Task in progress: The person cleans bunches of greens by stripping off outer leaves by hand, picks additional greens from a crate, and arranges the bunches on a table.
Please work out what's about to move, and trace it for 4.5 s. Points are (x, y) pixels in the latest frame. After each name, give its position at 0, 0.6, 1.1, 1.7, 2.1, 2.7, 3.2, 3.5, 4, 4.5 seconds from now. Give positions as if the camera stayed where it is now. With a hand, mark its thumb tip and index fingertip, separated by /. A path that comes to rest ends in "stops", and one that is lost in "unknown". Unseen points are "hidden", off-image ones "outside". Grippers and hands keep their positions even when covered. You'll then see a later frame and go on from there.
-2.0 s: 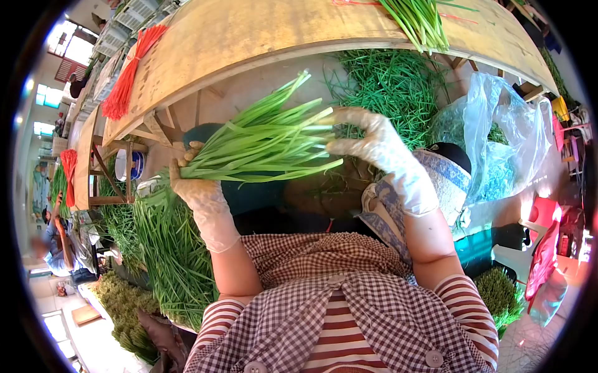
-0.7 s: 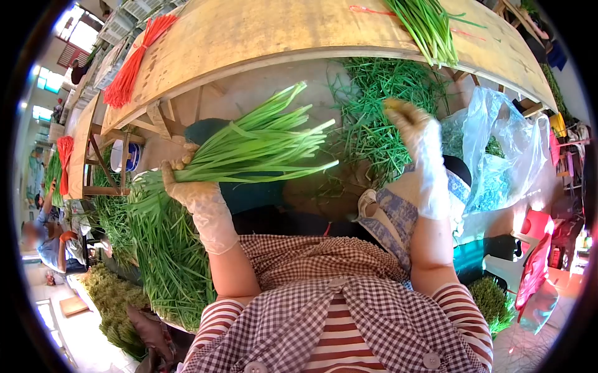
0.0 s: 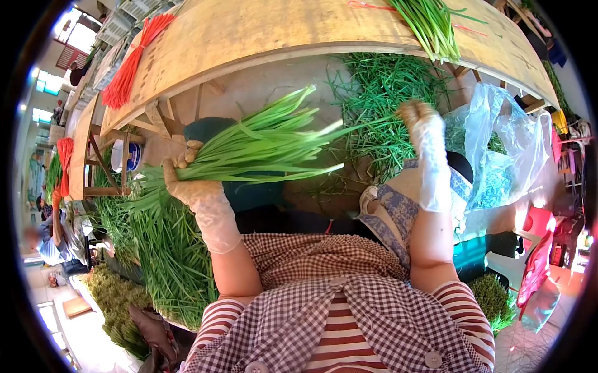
large bunch of green chives: (250, 151) (250, 152) (247, 142) (246, 132) (244, 140) (241, 153) (243, 154) (247, 166) (249, 170) (252, 172)
left hand: (166, 159)/(177, 170) (170, 156)/(182, 166) (169, 162)/(176, 171) (170, 164)/(179, 162) (167, 160)/(176, 167) (179, 160)/(191, 139) (175, 158)/(184, 161) (165, 163)/(176, 176) (169, 159)/(179, 172) (170, 158)/(182, 171)
right hand: (401, 111)/(400, 105) (335, 140)/(330, 137) (360, 129)/(356, 125) (314, 156)/(317, 145) (323, 150)/(322, 141) (333, 125)/(331, 111) (355, 106)/(356, 97) (335, 156)/(332, 128) (326, 161)/(321, 139) (318, 166)/(317, 146)

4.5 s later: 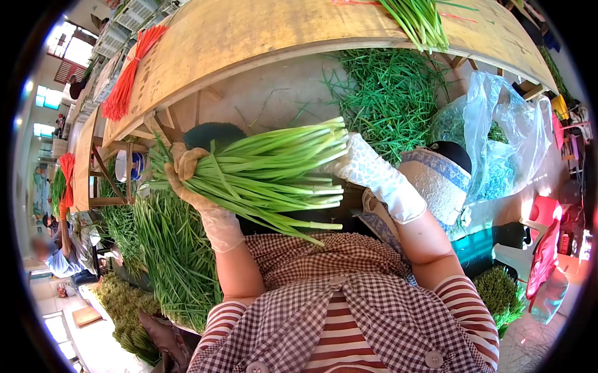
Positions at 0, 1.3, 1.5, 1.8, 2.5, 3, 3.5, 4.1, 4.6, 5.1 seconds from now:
large bunch of green chives: (248, 174) (239, 168) (240, 167) (241, 167) (239, 173) (226, 166) (242, 166) (240, 179) (239, 173) (232, 165)
left hand: (168, 165)/(180, 177) (164, 172)/(174, 179) (161, 171)/(174, 182) (163, 169)/(177, 180) (161, 173)/(174, 181) (150, 182)/(162, 191) (164, 170)/(173, 179) (160, 170)/(174, 179) (160, 171)/(172, 182) (152, 178)/(163, 188)
right hand: (311, 165)/(310, 145) (333, 131)/(334, 137) (328, 131)/(330, 131) (319, 152)/(318, 137) (309, 163)/(307, 156) (384, 108)/(385, 96) (311, 158)/(305, 148) (302, 184)/(297, 169) (325, 158)/(333, 150) (309, 174)/(303, 152)

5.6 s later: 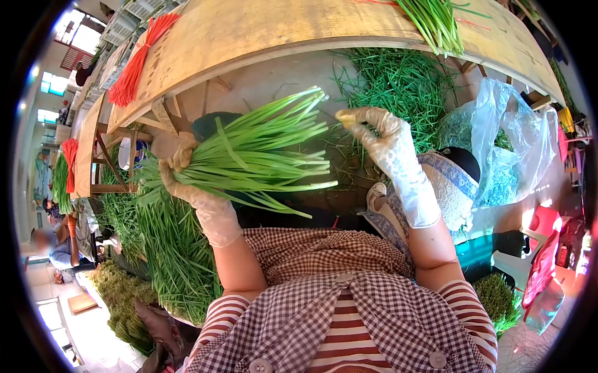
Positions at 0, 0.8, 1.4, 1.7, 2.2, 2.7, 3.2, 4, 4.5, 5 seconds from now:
large bunch of green chives: (241, 157) (246, 151) (246, 151) (228, 149) (251, 148) (251, 154) (220, 148) (228, 114) (229, 131) (235, 135)
single chive stalk: hidden hidden hidden hidden hidden hidden (344, 121) (295, 107) outside hidden
left hand: (164, 163)/(172, 173) (169, 162)/(183, 168) (173, 157)/(185, 164) (151, 171)/(161, 175) (178, 155)/(186, 160) (178, 154)/(188, 163) (145, 174)/(153, 176) (292, 114)/(282, 107) (263, 114)/(264, 106) (154, 145)/(161, 133)
right hand: (350, 123)/(348, 121) (314, 167)/(311, 140) (315, 170)/(312, 154) (415, 111)/(417, 106) (310, 152)/(305, 137) (318, 173)/(320, 157) (410, 129)/(409, 123) (348, 142)/(348, 135) (365, 16)/(370, 16) (417, 29)/(419, 19)

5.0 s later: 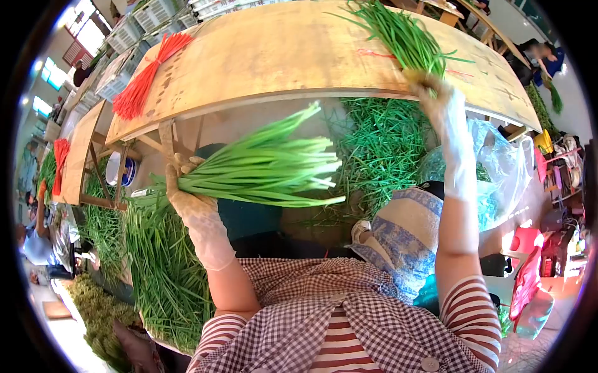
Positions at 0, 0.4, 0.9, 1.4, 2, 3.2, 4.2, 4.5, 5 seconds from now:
large bunch of green chives: (248, 168) (253, 162) (253, 163) (247, 163) (254, 167) (272, 175) (236, 207) (239, 213) (252, 227)
left hand: (167, 166)/(176, 156) (182, 169)/(193, 157) (178, 171)/(188, 158) (175, 180)/(186, 165) (175, 177)/(186, 176) (194, 168)/(205, 174) (155, 200)/(166, 209) (166, 215)/(175, 220) (169, 238)/(179, 230)
right hand: (412, 86)/(415, 76) (330, 182)/(327, 172) (352, 156)/(343, 149) (329, 189)/(315, 174) (317, 195)/(314, 189) (283, 220)/(280, 186) (339, 189)/(339, 180) (350, 196)/(342, 198) (367, 184)/(359, 159)

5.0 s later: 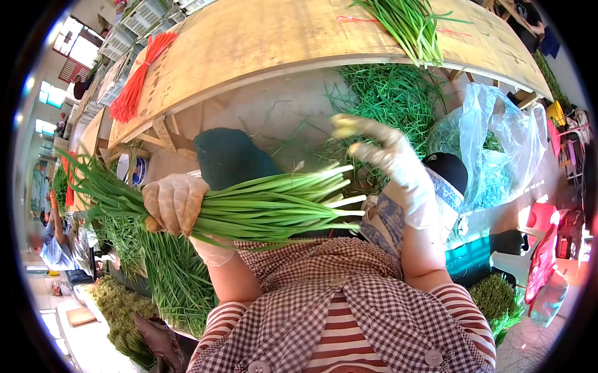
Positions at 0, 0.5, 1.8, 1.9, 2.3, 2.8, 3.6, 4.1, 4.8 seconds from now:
large bunch of green chives: (229, 210) (226, 219) (216, 219) (216, 218) (203, 211) (216, 205) (228, 164) (191, 172) hidden
left hand: (150, 226)/(160, 218) (147, 234)/(158, 226) (159, 244)/(163, 233) (158, 244)/(164, 233) (137, 236)/(144, 227) (143, 203)/(154, 204) (180, 110)/(183, 111) (161, 141)/(159, 140) (151, 170)/(152, 170)
right hand: (351, 156)/(340, 130) (405, 105)/(406, 94) (311, 198)/(307, 195) (312, 196)/(307, 191) (393, 129)/(397, 132) (307, 177)/(294, 162) (346, 207)/(280, 174) (254, 259)/(251, 244) outside

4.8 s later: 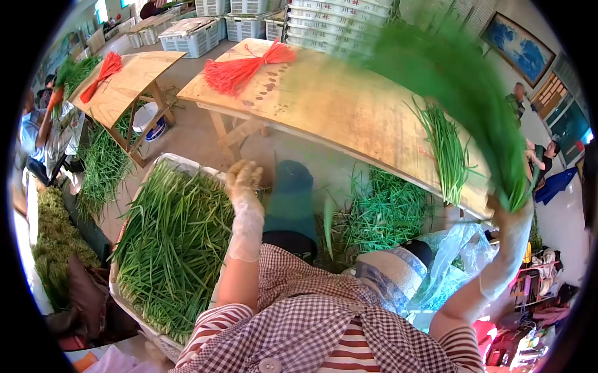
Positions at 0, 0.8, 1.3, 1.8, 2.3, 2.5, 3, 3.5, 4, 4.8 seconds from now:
large bunch of green chives: (467, 98) (345, 125) (347, 119) (358, 132) (356, 138) (355, 136) (348, 134) (335, 127) (375, 133) (378, 145)
left hand: (249, 163)/(243, 161) (356, 159)/(362, 161) (350, 131)/(359, 134) (367, 159)/(368, 162) (362, 172)/(365, 174) (365, 173)/(365, 172) (360, 176)/(360, 171) (356, 166)/(356, 165) (384, 160)/(384, 160) (387, 185)/(386, 170)
right hand: (489, 192)/(501, 174) (348, 234)/(348, 224) (371, 262)/(371, 251) (365, 187)/(373, 178) (378, 188)/(374, 187) (376, 190)/(377, 185) (369, 186)/(366, 184) (375, 200)/(372, 198) (397, 187)/(387, 190) (397, 183)/(397, 165)

